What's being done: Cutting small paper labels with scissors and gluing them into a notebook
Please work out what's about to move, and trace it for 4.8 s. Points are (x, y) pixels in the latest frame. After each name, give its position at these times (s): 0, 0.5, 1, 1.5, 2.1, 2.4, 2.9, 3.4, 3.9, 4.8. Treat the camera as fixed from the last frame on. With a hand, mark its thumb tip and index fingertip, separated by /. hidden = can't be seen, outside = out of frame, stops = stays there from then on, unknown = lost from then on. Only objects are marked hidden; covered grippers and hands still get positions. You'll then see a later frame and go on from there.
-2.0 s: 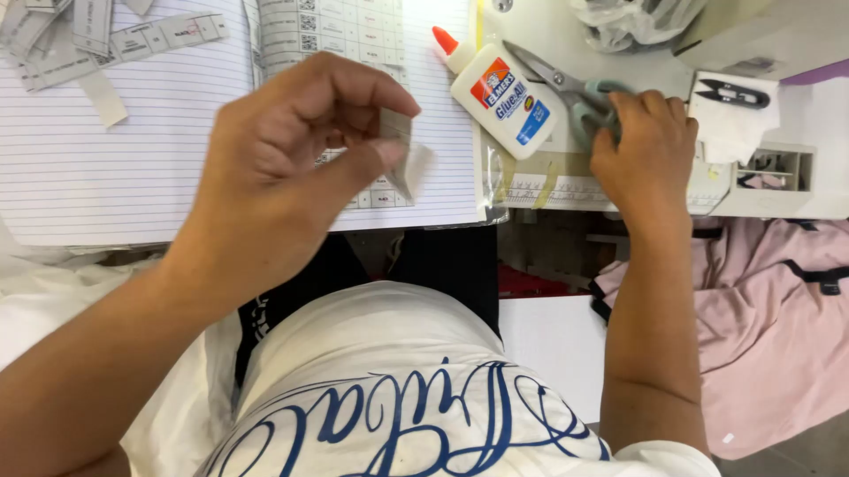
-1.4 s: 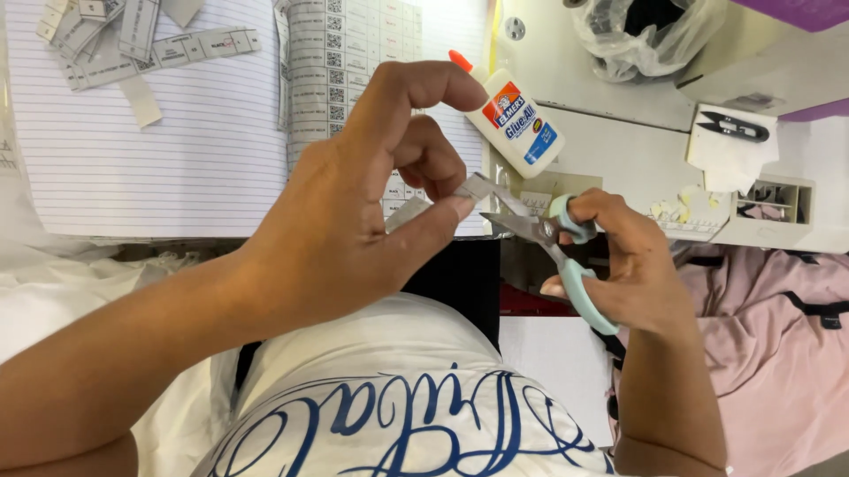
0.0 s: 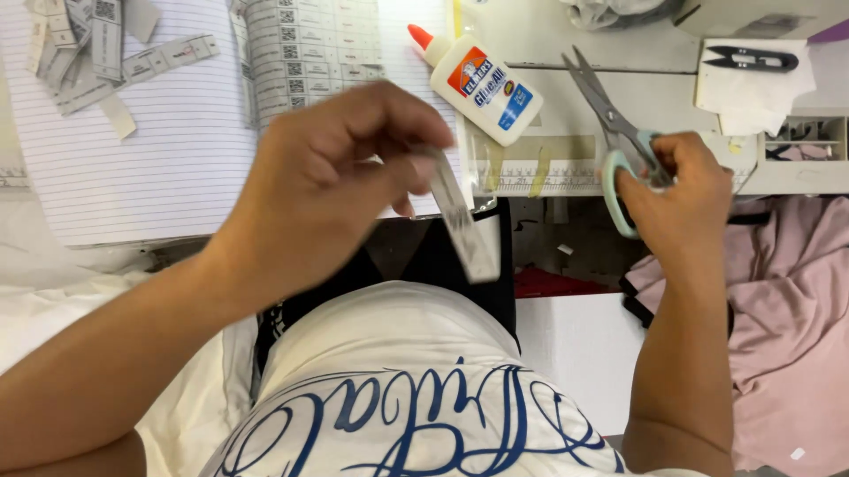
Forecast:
scissors with pale teal handles: (618, 133) (544, 94) stops
paper label strip with QR code: (454, 215) (408, 163) (330, 180) (338, 211) (338, 210) (342, 211) (338, 210) (333, 215) (340, 212) (326, 221)
left hand: (428, 166)/(444, 148) (369, 154)/(374, 134) (254, 172)/(238, 179) (276, 215)/(266, 213) (281, 221)/(287, 215) (283, 221)/(289, 212) (282, 220)/(285, 214) (309, 215)/(317, 215) (299, 211)/(305, 220) (229, 253)/(186, 221)
right hand: (619, 170)/(645, 158) (575, 113)/(585, 76) (406, 177)/(416, 188) (384, 206)/(409, 211) (388, 203)/(411, 205) (391, 203)/(414, 207) (392, 205)/(419, 199) (381, 216)/(375, 207) (400, 217)/(416, 209) (402, 229)/(406, 206)

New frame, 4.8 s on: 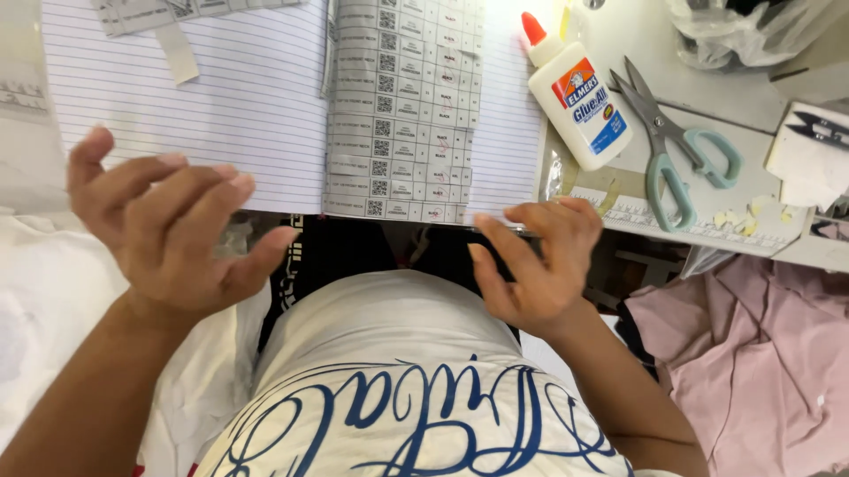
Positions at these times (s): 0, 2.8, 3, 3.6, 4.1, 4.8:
bunch of paper label strips: (159, 13) outside outside outside outside outside
left hand: (290, 237)/(244, 190) outside outside outside outside outside
right hand: (474, 241)/(481, 218) (546, 214)/(565, 181) (498, 243)/(515, 204) (517, 231)/(505, 228) (497, 242)/(489, 232) (507, 250)/(497, 245)

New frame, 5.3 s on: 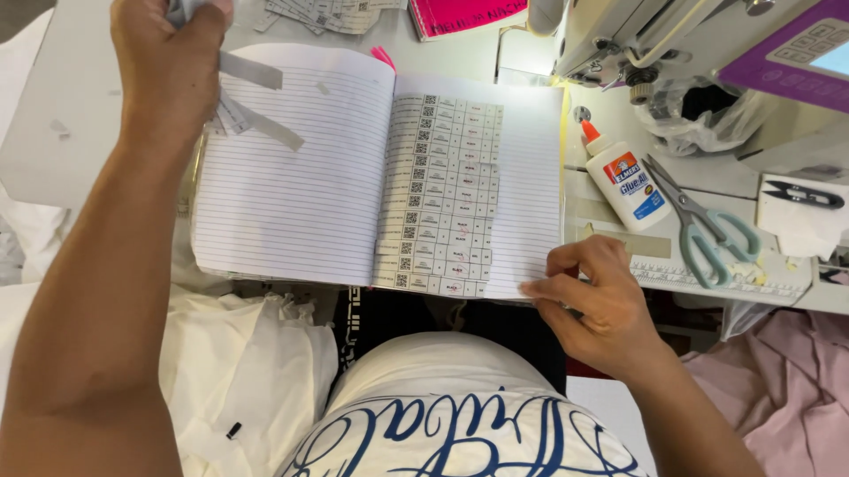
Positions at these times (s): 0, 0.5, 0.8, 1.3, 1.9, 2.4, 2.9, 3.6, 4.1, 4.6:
white Elmer's glue bottle: (626, 183) (626, 183) (626, 183) (626, 183) (626, 183) (626, 183) (626, 183) (625, 185) (626, 186) (656, 183)
lined notebook: (382, 178) (367, 179) (384, 181) (391, 180) (393, 173) (386, 176) (401, 206) (389, 193) stops
bunch of paper label strips: (212, 60) (109, 64) outside (83, 126) (52, 172) hidden hidden (479, 158) (459, 164) (459, 164)
left hand: (220, 6)/(193, 23) (103, 13)/(75, 10) outside (29, 54)/(36, 102) (27, 138)/(14, 135) unknown
right hand: (532, 287)/(528, 289) (377, 291)/(359, 284) (321, 331)/(269, 300) (419, 306)/(408, 234) (451, 254)/(470, 218) (400, 257)/(401, 250) (436, 315)/(420, 285) (630, 228)/(653, 190) (633, 235)/(651, 188) (667, 232)/(690, 206)

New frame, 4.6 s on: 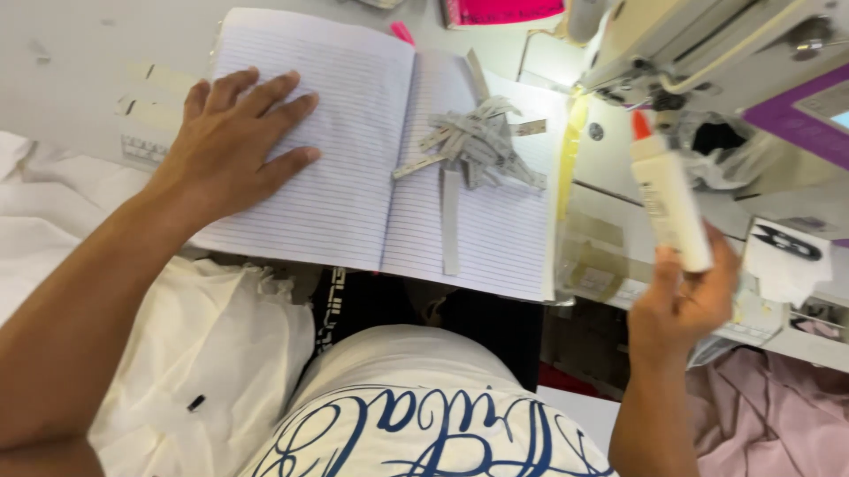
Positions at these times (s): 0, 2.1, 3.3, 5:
white Elmer's glue bottle: (669, 199) (305, 7) (311, 12) hidden
left hand: (313, 151)/(313, 99) (252, 129)/(234, 113) (250, 129)/(231, 117) (243, 128)/(226, 114)
right hand: (673, 248)/(698, 226) outside outside/(407, 6) unknown

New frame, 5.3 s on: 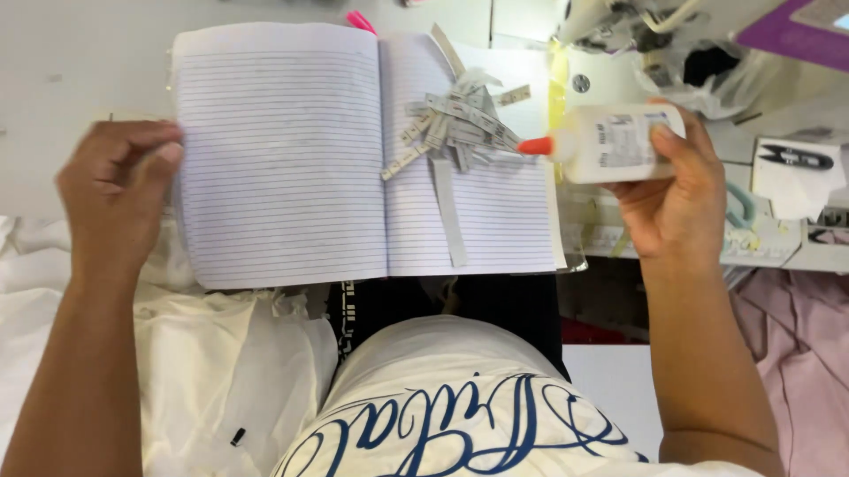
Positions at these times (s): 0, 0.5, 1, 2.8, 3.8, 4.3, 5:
white Elmer's glue bottle: (613, 143) (589, 165) (598, 157) stops
paper label strip with QR code: hidden hidden (486, 193) (129, 88) (215, 80) (209, 68) (228, 63)
left hand: (179, 146)/(175, 137) (442, 168)/(447, 176) (454, 184)/(446, 196) (122, 59)/(91, 82) (209, 71)/(169, 46) (194, 65)/(163, 70) (200, 52)/(158, 25)
right hand: (649, 132)/(655, 112) (626, 146)/(637, 123) (528, 207)/(552, 118) (290, 68)/(293, 77) (317, 78)/(350, 61) (316, 73)/(352, 58) (327, 71)/(358, 56)

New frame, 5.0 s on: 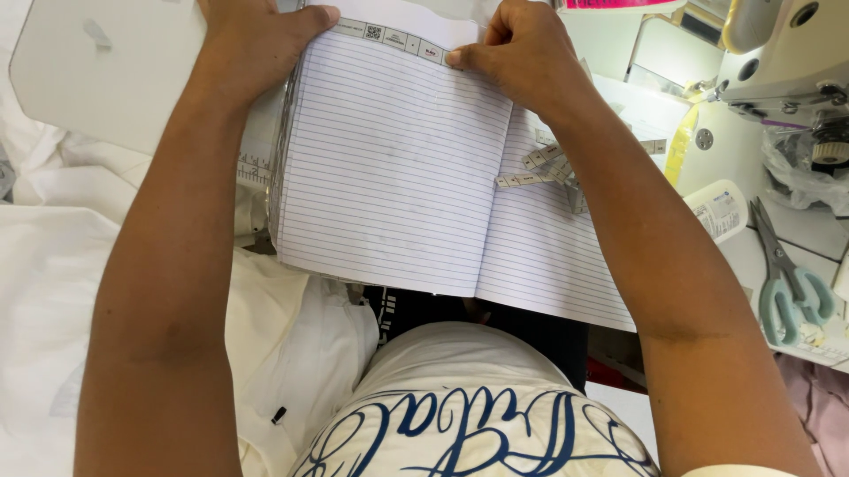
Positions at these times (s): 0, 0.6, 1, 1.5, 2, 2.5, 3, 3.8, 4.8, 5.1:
paper label strip with QR code: (393, 38) (381, 39) (428, 70) stops
paper label strip with QR code: hidden hidden hidden hidden hidden (592, 85) (668, 78) (572, 131) (383, 54) (380, 47)
left hand: (330, 6)/outside (339, 21)/outside outside (239, 190)/(253, 212) (528, 166)/(497, 168) (571, 72)/(608, 51) (648, 60)/(692, 41) (573, 144)/(595, 120) (328, 39)/(304, 46) outside
right hand: (452, 59)/(494, 53) (470, 58)/(497, 56) (543, 35)/(559, 56) (813, 197)/(781, 190) (733, 203)/(720, 202) (694, 195)/(687, 190) (693, 161)/(693, 141) (609, 78)/(625, 95) (452, 70)/(464, 81) (442, 66)/(468, 76)

